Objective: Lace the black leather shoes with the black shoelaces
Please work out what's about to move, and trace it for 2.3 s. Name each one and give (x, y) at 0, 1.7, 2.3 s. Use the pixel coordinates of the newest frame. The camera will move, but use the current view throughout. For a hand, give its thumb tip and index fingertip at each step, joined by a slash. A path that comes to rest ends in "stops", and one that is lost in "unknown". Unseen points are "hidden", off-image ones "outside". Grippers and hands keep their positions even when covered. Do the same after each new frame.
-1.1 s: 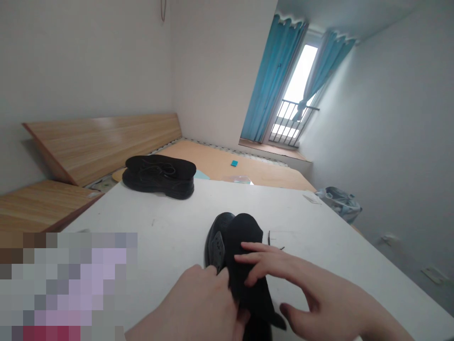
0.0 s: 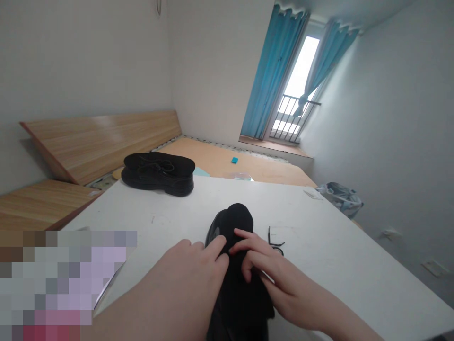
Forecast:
black leather shoe: (234, 294) hidden (238, 310)
black shoelace: (275, 244) (228, 244) (231, 228)
right hand: (264, 278)/(248, 289) (239, 213)/(235, 212) (242, 263)/(237, 281)

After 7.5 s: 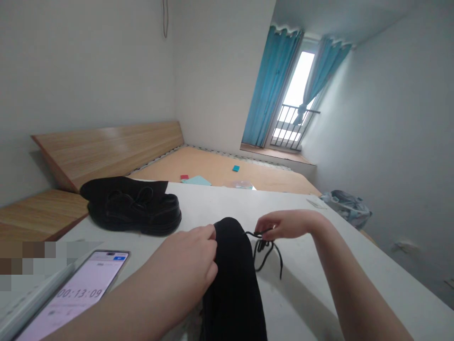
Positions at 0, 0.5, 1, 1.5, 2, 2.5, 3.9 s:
black leather shoe: (216, 296) (220, 294) (234, 290) (234, 287) (235, 289) stops
black rounded insole: (236, 282) (246, 255) (243, 234) (243, 253) (237, 217) hidden (232, 221)
black shoelace: (265, 249) (274, 265) stops
left hand: (207, 256)/(210, 266) (209, 258)/(214, 261) (235, 266)/(236, 266) (226, 247)/(230, 242) (225, 245)/(240, 243) (223, 253)/(240, 242) (227, 251)/(244, 238)
right hand: (260, 237)/(257, 234) (244, 207)/(249, 213) (231, 229)/(237, 225) (257, 291)/(231, 244) (245, 234)/(242, 222) unknown

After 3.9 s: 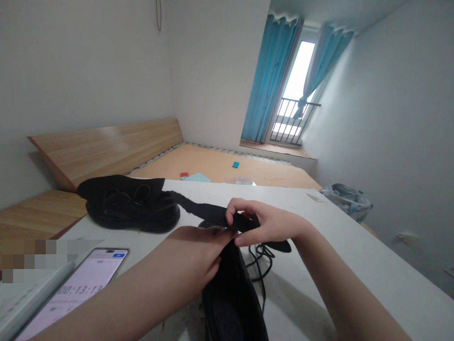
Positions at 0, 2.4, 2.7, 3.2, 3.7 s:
black leather shoe: (230, 286) (221, 312) (220, 310) (222, 315) (216, 310)
left hand: (222, 246)/(239, 233) (196, 274)/(234, 235) stops

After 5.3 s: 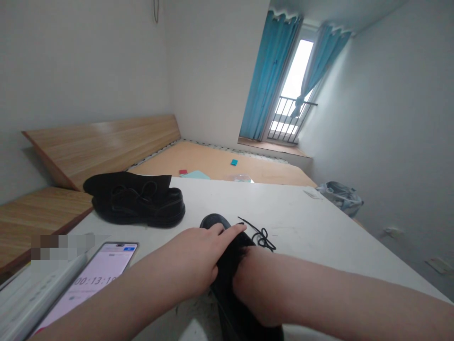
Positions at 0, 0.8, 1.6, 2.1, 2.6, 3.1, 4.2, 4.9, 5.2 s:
black leather shoe: (229, 284) (242, 270) (245, 265) (245, 265) (245, 265) (250, 265) (247, 270) (244, 277) (243, 275)
black shoelace: (262, 239) (255, 248) (261, 226) (228, 217) (259, 238) (262, 246) (266, 252) (264, 257) (264, 255)
left hand: (209, 260)/(244, 228) (247, 308)/(248, 289) (240, 200)/(242, 221) (169, 165)/(173, 154) (246, 220)/(239, 192) (255, 236)/(245, 250) (245, 257)/(246, 256) (250, 251)/(250, 253) (249, 250)/(249, 253)
right hand: (239, 312)/(230, 306) (243, 229)/(247, 231) (261, 204)/(257, 217) (285, 192)/(287, 202) (265, 207)/(259, 209) (255, 229)/(257, 236) (259, 236)/(260, 252) (257, 253)/(255, 259) (252, 242)/(256, 251)

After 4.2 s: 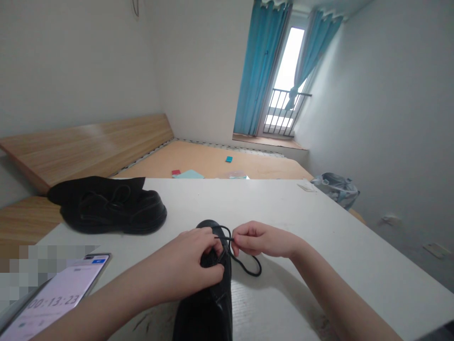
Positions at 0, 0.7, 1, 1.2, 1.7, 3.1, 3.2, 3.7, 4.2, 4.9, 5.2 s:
black shoelace: (243, 259) (243, 264) (242, 262) (242, 261) (242, 262) (243, 261) (244, 261) (243, 265) (239, 260) (220, 251) (217, 247)
left hand: (217, 267)/(220, 265) (224, 260)/(226, 261) (222, 258)/(225, 261) (221, 257)/(224, 262) (222, 260)/(226, 263) (221, 246)/(224, 258) (221, 252)/(226, 259) (222, 256)/(223, 263) (219, 232)/(219, 240) (181, 204)/(193, 212) (170, 199)/(178, 210)
right hand: (232, 242)/(236, 259) (233, 261)/(233, 266) (229, 247)/(235, 257) (229, 244)/(234, 254) (227, 249)/(235, 252) (227, 247)/(234, 250) (226, 252)/(235, 254) (226, 262)/(235, 261) (221, 229)/(219, 241) (178, 225)/(192, 231) (190, 235)/(191, 244)

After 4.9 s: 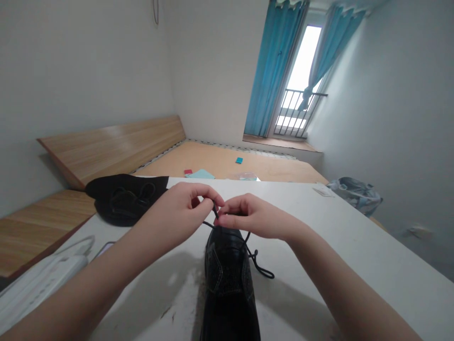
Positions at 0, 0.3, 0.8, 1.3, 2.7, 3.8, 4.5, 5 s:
black shoelace: (250, 250) (244, 246) (247, 252) (207, 235) (241, 240) (245, 240) (237, 277) (263, 199)
left hand: (211, 203)/(220, 211) (200, 198)/(206, 209) (212, 228)/(210, 242) (197, 244)/(192, 261) (230, 206)/(228, 208) (229, 203)/(232, 184) unknown
right hand: (213, 222)/(221, 230) (219, 232)/(217, 241) (209, 231)/(224, 245) (214, 252)/(221, 257) (238, 198)/(238, 210) (240, 203)/(238, 211) unknown

